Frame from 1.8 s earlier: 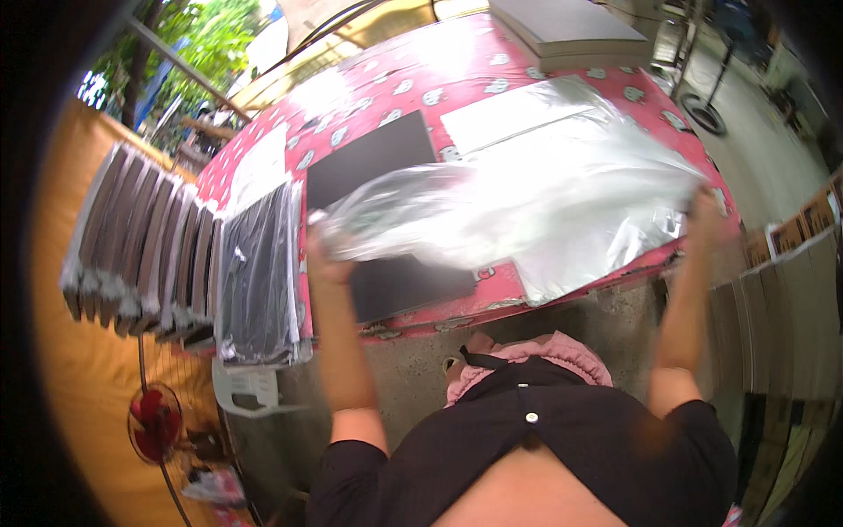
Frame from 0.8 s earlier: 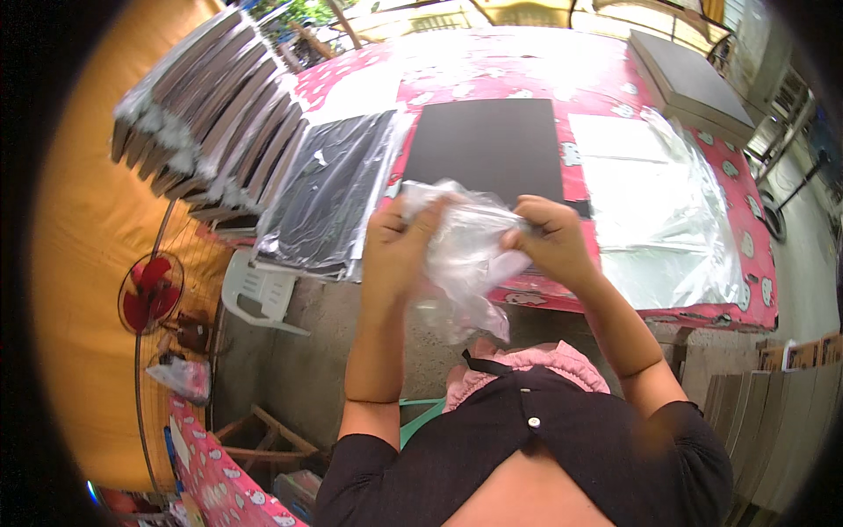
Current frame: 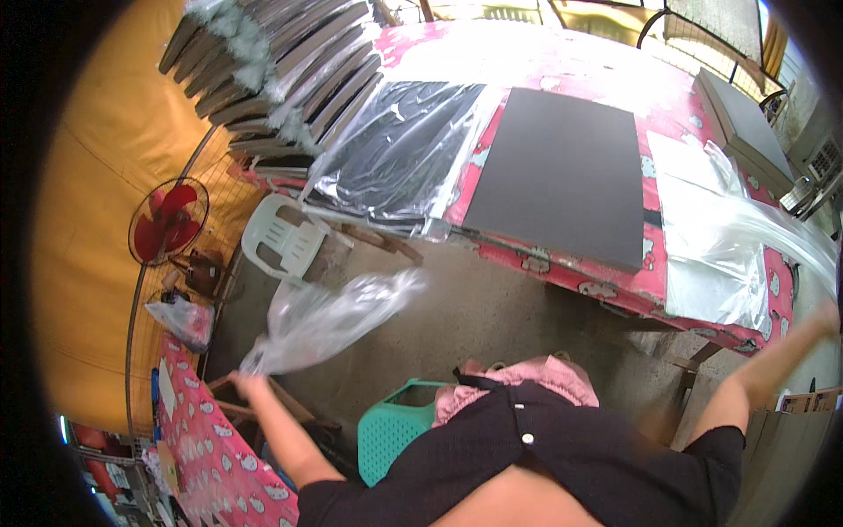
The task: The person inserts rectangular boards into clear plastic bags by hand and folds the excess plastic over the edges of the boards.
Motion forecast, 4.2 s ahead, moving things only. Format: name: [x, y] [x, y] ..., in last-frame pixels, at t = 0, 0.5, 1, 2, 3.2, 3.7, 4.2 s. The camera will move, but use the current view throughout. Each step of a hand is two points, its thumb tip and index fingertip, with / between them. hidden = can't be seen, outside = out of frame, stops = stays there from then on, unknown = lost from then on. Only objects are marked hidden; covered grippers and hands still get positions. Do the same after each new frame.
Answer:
clear plastic bag: [329, 320] [363, 281] [443, 315] [445, 337] [455, 339] [521, 276] [563, 251]
clear plastic bag: [777, 235] [722, 239] stops
left hand: [230, 358]/[242, 352] [444, 284]/[437, 271] [381, 282]/[383, 284] [319, 282]/[346, 271] [386, 325]/[417, 313] [384, 201]/[432, 195] [472, 218]/[476, 222]
right hand: [753, 261]/[757, 256] [666, 274]/[675, 233] [520, 272]/[515, 269] [586, 360]/[573, 345] [593, 361]/[587, 352] [612, 361]/[610, 356] [653, 274]/[654, 264]

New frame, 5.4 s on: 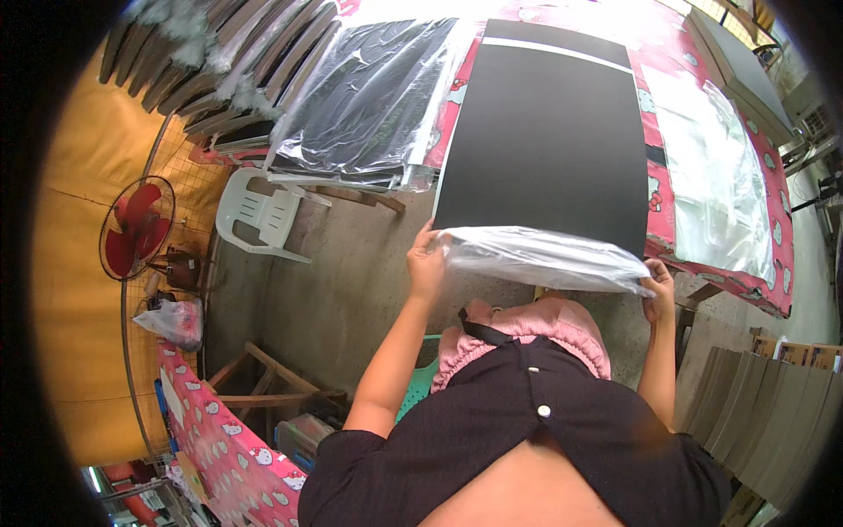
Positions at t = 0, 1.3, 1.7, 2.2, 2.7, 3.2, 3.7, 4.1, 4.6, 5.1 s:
clear plastic bag: [543, 257] [541, 261] [559, 228] hidden outside outside outside [565, 5] [514, 81] [422, 243]
black and white rectangular board: [547, 145] [549, 161] [546, 143] outside outside outside [575, 14] [572, 107] [526, 161] [438, 258]
left hand: [447, 237]/[446, 234] [426, 231]/[425, 230] [389, 182]/[397, 173] outside outside outside outside [499, 30]/[459, 17] [427, 136]/[409, 117] [376, 313]/[348, 280]
right hand: [640, 274]/[644, 262] [633, 275]/[638, 260] [663, 230]/[669, 212] unknown

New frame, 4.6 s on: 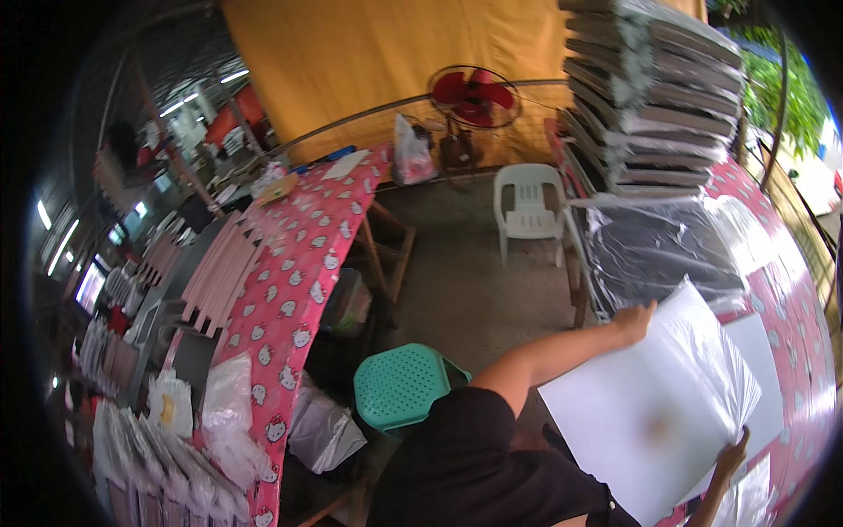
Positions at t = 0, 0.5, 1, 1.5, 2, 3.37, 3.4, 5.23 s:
clear plastic bag: [705, 356] [610, 345] [594, 373] [622, 287] [652, 255] stops
clear plastic bag: hidden hidden hidden hidden hidden outside outside [663, 422]
black and white rectangular board: [652, 402] [588, 363] [594, 373] [622, 287] [652, 255] stops
left hand: [641, 320]/[649, 298] [502, 337]/[519, 308] [469, 359]/[481, 345] [515, 247]/[524, 252] [589, 220]/[585, 204] unknown
right hand: [733, 443]/[747, 425] [653, 458]/[661, 445] [581, 516]/[611, 492] [592, 441]/[613, 426] [611, 323]/[621, 330] unknown

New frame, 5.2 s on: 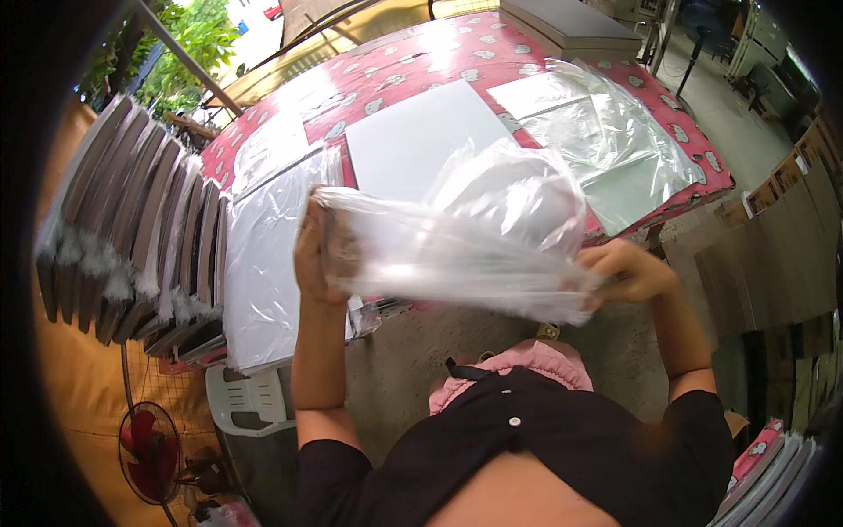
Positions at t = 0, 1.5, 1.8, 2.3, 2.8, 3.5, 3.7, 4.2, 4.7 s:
clear plastic bag: [468, 237] [462, 262] [488, 269] [503, 270] [506, 275] [429, 124] [356, 9] [364, 48] [380, 84]
black and white rectangular board: [421, 148] [421, 148] [421, 148] [445, 206] [458, 220] [413, 138] [377, 79] [383, 100] [401, 123]
left hand: [337, 223]/[363, 210] [361, 259]/[377, 249] [379, 273]/[392, 269] [418, 296]/[403, 287] [400, 309]/[394, 304] [214, 218]/[230, 197] [167, 95]/[174, 76] [236, 127]/[226, 131] [252, 173]/[239, 161]
right hand: [601, 306]/[585, 284] [597, 267]/[588, 266] [597, 237]/[586, 232] [558, 207]/[565, 197] [587, 237]/[582, 221] [635, 37]/[627, 36] outside outside [519, 16]/outside

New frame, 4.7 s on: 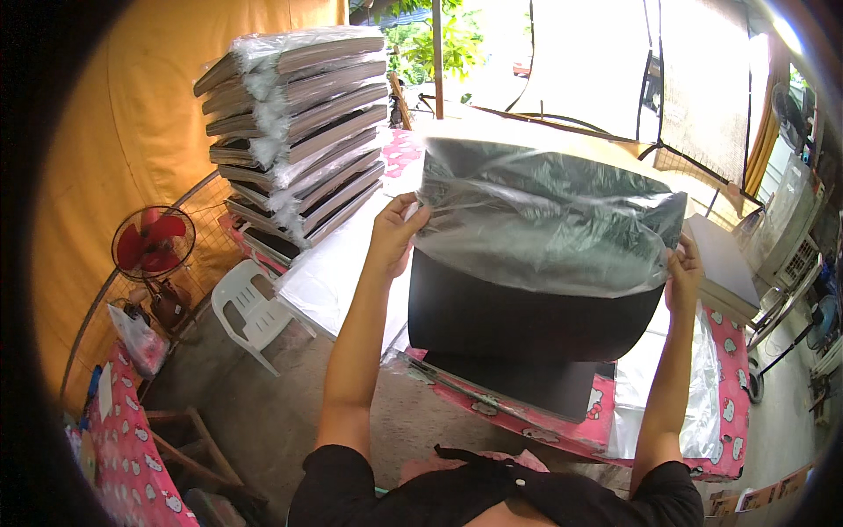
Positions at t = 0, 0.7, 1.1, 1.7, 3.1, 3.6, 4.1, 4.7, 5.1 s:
clear plastic bag: [547, 221] [547, 181] [544, 187] [496, 314] [445, 322] [378, 279] [365, 265] stops
black and white rectangular board: [537, 263] [532, 228] [535, 238] [498, 373] [461, 318] [379, 284] [364, 265] stops
left hand: [426, 210]/[424, 192] [435, 189]/[430, 188] [429, 239]/[423, 229] [423, 348]/[403, 329] [321, 293]/[310, 290] [292, 277]/[273, 272] [301, 433]/[301, 434] [375, 438]/[367, 436] [417, 463]/[409, 461]
right hand: [668, 247]/[678, 226] [658, 212]/[656, 211] [657, 217]/[652, 214] [601, 350]/[598, 347] [470, 443]/[482, 427] [403, 369]/[412, 359] [391, 341]/[396, 326] [440, 373]/[444, 363] [454, 416]/[450, 408]

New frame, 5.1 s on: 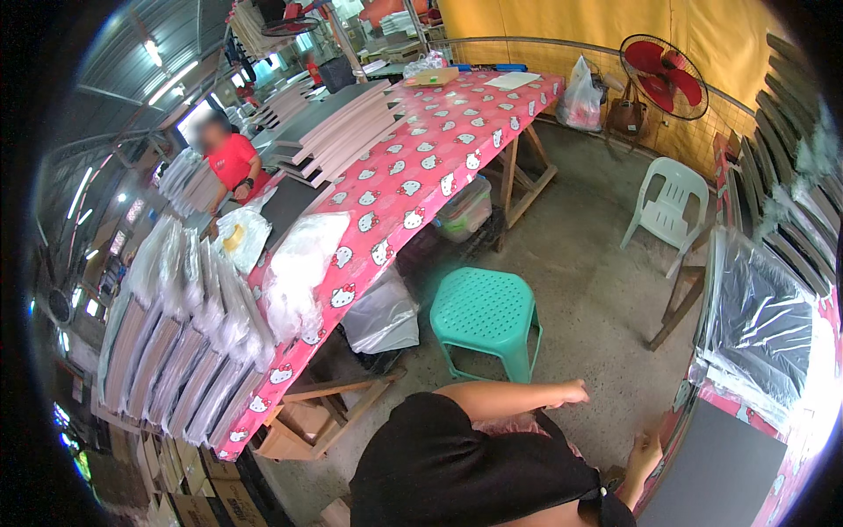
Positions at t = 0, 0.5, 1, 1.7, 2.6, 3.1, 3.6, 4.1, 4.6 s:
clear plastic bag: outside outside outside outside outside [693, 503] [623, 440] [525, 362] [505, 347]
left hand: [586, 401]/[585, 393] [590, 399]/[588, 394] [583, 399]/[582, 394] [599, 490]/[594, 483] outside [716, 460]/[738, 439] [594, 344]/[599, 332] [475, 272]/[483, 263] [468, 281]/[482, 268]
right hand: [639, 436]/[646, 431] [637, 437]/[643, 435] [638, 439]/[643, 437] outside outside [710, 508]/[727, 504] [689, 437]/[705, 427] [622, 382]/[636, 375] [588, 408]/[600, 398]

